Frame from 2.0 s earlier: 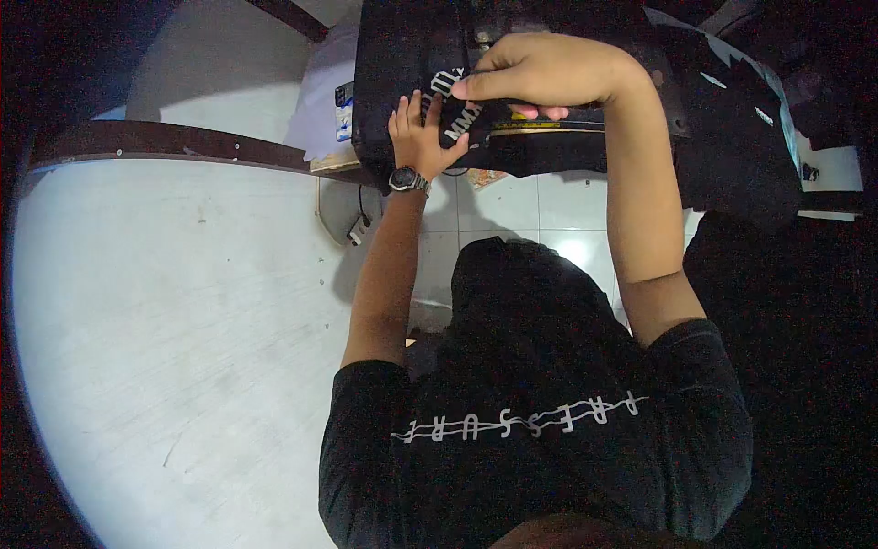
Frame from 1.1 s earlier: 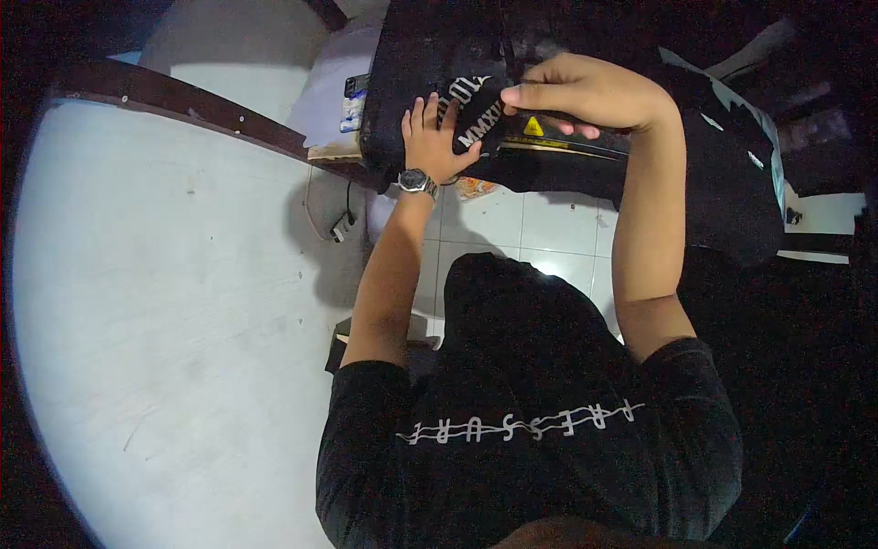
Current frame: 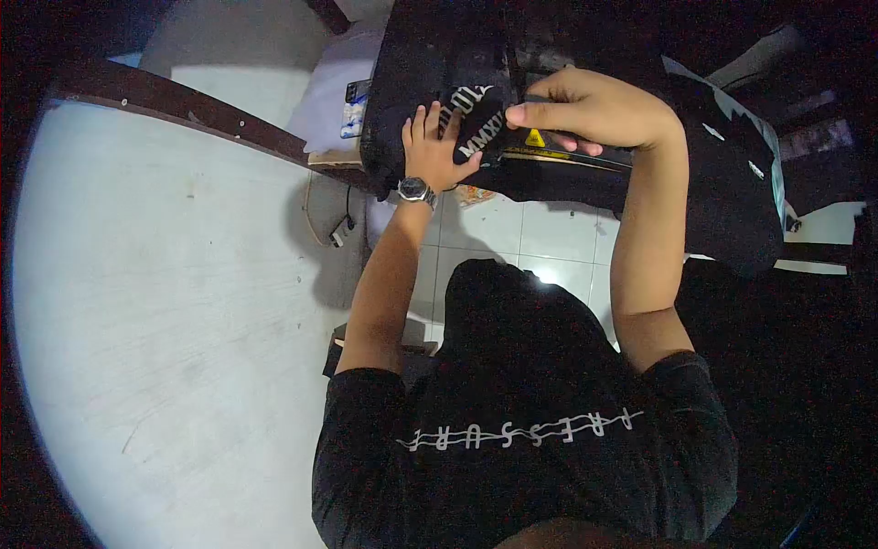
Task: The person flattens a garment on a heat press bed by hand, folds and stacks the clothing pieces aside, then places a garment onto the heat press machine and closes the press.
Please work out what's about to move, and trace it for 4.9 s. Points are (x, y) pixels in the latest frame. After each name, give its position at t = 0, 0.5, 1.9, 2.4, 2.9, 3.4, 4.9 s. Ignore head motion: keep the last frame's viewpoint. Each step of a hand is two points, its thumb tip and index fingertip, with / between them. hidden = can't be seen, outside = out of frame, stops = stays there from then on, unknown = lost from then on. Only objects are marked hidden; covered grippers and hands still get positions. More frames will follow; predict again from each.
black heat press lid with lever handle: (554, 91) (559, 91) (669, 119) (633, 95) (624, 82) (617, 70) (614, 71)
right hand: (506, 117)/(555, 142) (507, 120)/(559, 140) (525, 117)/(563, 153) (517, 128)/(542, 144) (519, 121)/(556, 142) (517, 114)/(545, 128) (506, 109)/(543, 134)

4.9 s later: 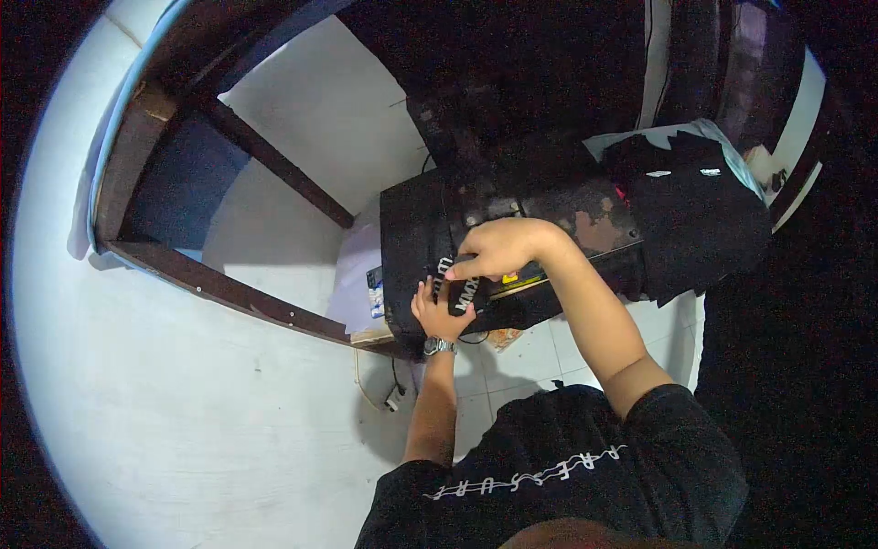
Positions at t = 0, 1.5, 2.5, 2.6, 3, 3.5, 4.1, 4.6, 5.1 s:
black heat press lid with lever handle: (508, 213) (507, 207) (504, 212) (500, 212) (495, 214) (452, 237) (431, 248) (424, 255) (430, 266)
left hand: (470, 304)/(446, 278) (471, 304)/(444, 279) (470, 305)/(444, 278) (470, 304)/(445, 279) (471, 304)/(446, 278) (468, 305)/(442, 281) (463, 272)/(448, 261) (448, 275)/(445, 276) (449, 273)/(443, 272)
right hand: (448, 276)/(485, 278) (447, 275)/(485, 276) (451, 275)/(484, 271) (450, 276)/(485, 275) (447, 274)/(484, 272) (448, 274)/(471, 278) stops

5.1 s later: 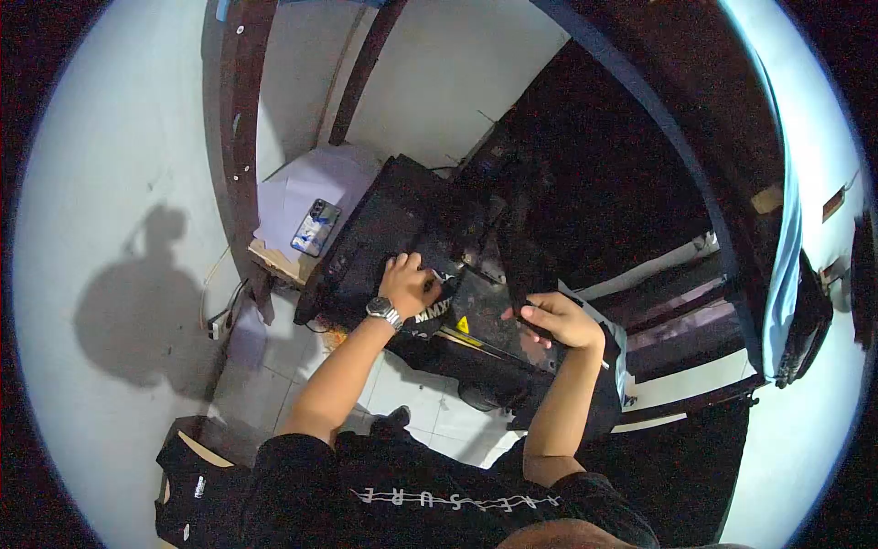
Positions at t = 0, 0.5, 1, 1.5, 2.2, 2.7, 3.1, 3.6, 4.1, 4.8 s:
black heat press lid with lever handle: (487, 285) (510, 281) (528, 279) (528, 283) (542, 278) (547, 287) (545, 280) (548, 273) (527, 265) (507, 266)
right hand: (520, 309)/(506, 318) (509, 316)/(509, 335) (512, 317)/(519, 338) (512, 319)/(516, 338) (515, 318)/(527, 340) (516, 316)/(528, 344) (517, 321)/(530, 342) (520, 316)/(524, 339) (513, 315)/(519, 335) (505, 310)/(514, 334)

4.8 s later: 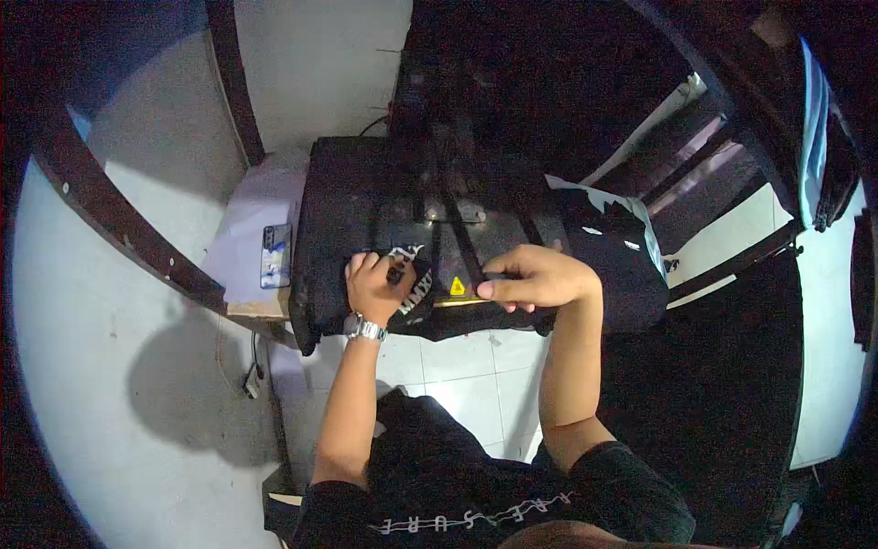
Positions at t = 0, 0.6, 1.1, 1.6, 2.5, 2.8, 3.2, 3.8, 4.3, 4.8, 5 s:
black heat press lid with lever handle: (458, 231) (448, 245) (455, 242) (486, 244) (472, 242) (503, 247) (536, 244) (484, 265) (470, 264) (473, 267) (478, 266)
left hand: (407, 267)/(398, 261) (405, 267)/(394, 263) (406, 267)/(395, 264) (404, 265)/(394, 266) (410, 279)/(399, 263) (416, 290)/(403, 265) (416, 289)/(405, 264) (417, 292)/(401, 262) (421, 300)/(402, 269) (425, 296)/(412, 283) (418, 295)/(404, 278)
right hand: (476, 291)/(502, 306) (498, 292)/(478, 295) (492, 286)/(490, 300) (507, 297)/(482, 302) (507, 294)/(496, 302) (504, 291)/(511, 302) (508, 295)/(522, 306) (507, 289)/(483, 294) (509, 287)/(483, 289) (509, 291)/(482, 293) (508, 292)/(483, 296)

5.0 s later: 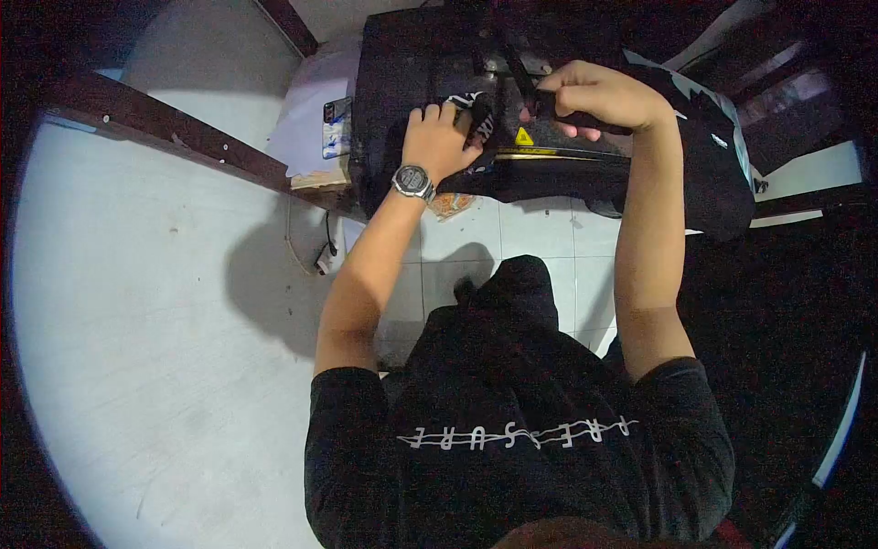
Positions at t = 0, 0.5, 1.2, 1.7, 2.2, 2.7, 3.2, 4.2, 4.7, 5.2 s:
black heat press lid with lever handle: (524, 85) (552, 70) (633, 62) (675, 56) (627, 58) (567, 43) (586, 36) (587, 35) (576, 31) (576, 31)
black cloth with white MMXII print: (461, 126) (459, 125) (439, 113) (424, 105) (464, 34) (471, 35) (481, 26) (437, 30) (431, 25) (431, 25)
left hand: (476, 139)/(460, 122) (466, 139)/(453, 113) (446, 136)/(429, 126) (443, 108)/(430, 87) (499, 38)/(473, 30) (486, 21)/(449, 19) (494, 6)/(450, 11) (561, 28)/outside (589, 58)/outside (523, 176)/(497, 147)
right hand: (560, 112)/(535, 121) (559, 113)/(571, 130) (592, 97)/(580, 102) outside unknown

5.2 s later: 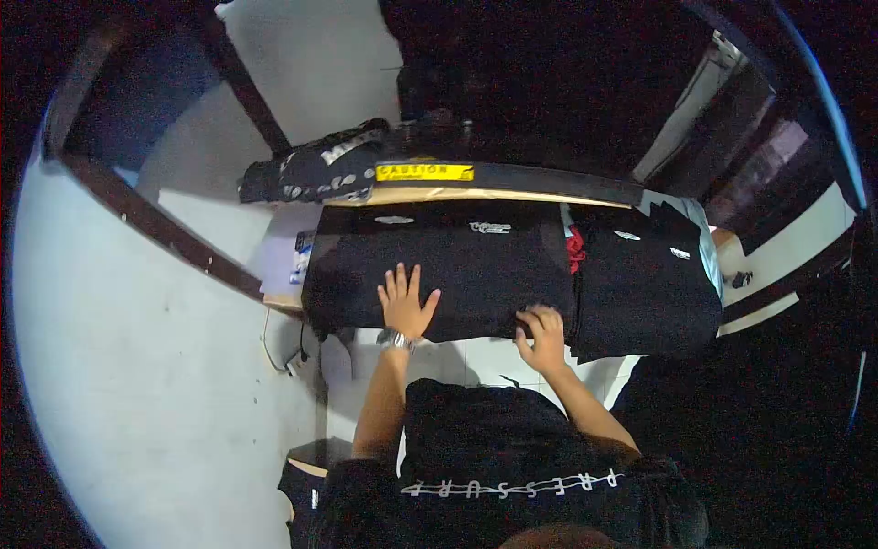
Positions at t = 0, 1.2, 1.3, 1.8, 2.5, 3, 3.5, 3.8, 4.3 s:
black garment panel with two white logos: (446, 264) (442, 271) (443, 269) (437, 273) (438, 288) (441, 295) (432, 274) (434, 270) (444, 276)
left hand: (435, 294)/(412, 267) (345, 325)/(342, 321) (343, 321)/(342, 318) (335, 322)/(350, 319) (355, 356)/(359, 369) (361, 388)/(369, 394) (371, 350)/(370, 345) (404, 284)/(389, 249) (416, 280)/(398, 242)
right hand: (520, 333)/(522, 315) (551, 330)/(554, 335) (550, 339)/(558, 343) (543, 348)/(558, 347) (542, 350)/(546, 358) (538, 380)/(546, 395) (500, 370)/(504, 366) (443, 293)/(464, 266) (464, 268)/(489, 242)

